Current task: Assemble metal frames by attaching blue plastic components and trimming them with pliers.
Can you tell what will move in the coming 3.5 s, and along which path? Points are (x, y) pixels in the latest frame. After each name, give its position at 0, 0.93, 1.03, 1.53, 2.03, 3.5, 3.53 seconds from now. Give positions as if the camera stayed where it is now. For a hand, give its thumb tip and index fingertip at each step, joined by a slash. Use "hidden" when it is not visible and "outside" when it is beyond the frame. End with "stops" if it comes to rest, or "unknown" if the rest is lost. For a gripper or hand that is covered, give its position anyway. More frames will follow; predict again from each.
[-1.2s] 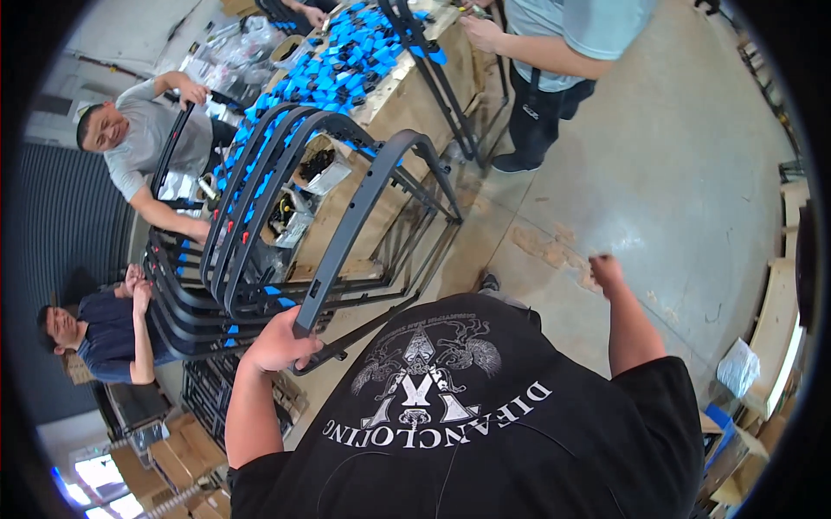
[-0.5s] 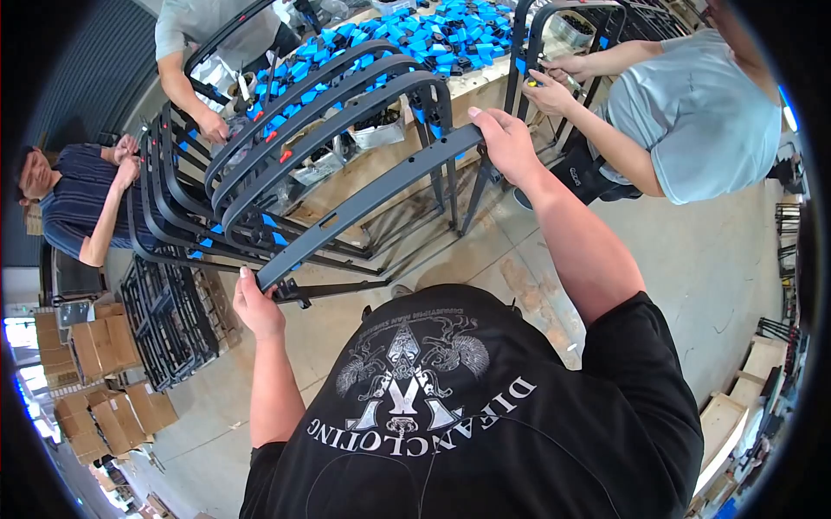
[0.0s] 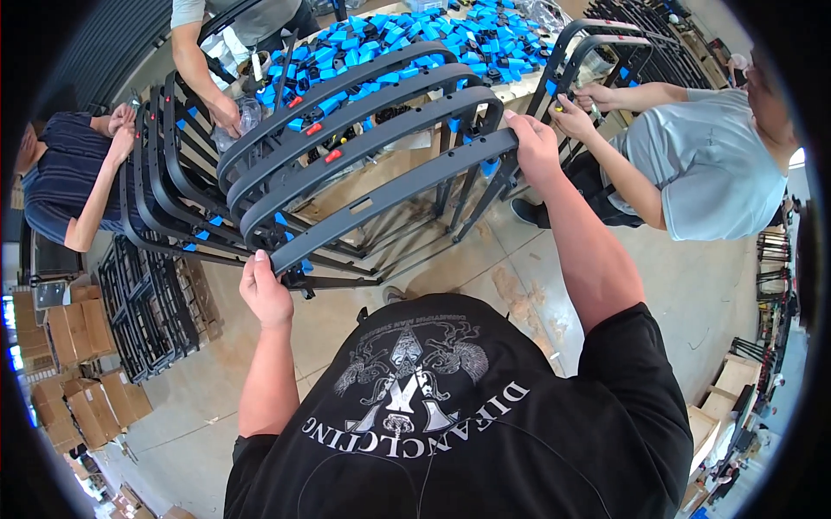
black U-shaped metal frame with empty slot: (393, 195) (425, 166) stops
left hand: (256, 253)/(271, 261) (301, 188)/(268, 155) (311, 173)/(276, 144) (314, 182)/(280, 150) (314, 184)/(277, 151) (312, 170)/(275, 147) (313, 170)/(275, 146)
right hand: (510, 115)/(502, 128) (521, 95)/(516, 97) (505, 76)/(499, 78) (406, 108)/(390, 113) (419, 124)/(402, 131) (541, 81)/(534, 86) (551, 105)/(544, 110)

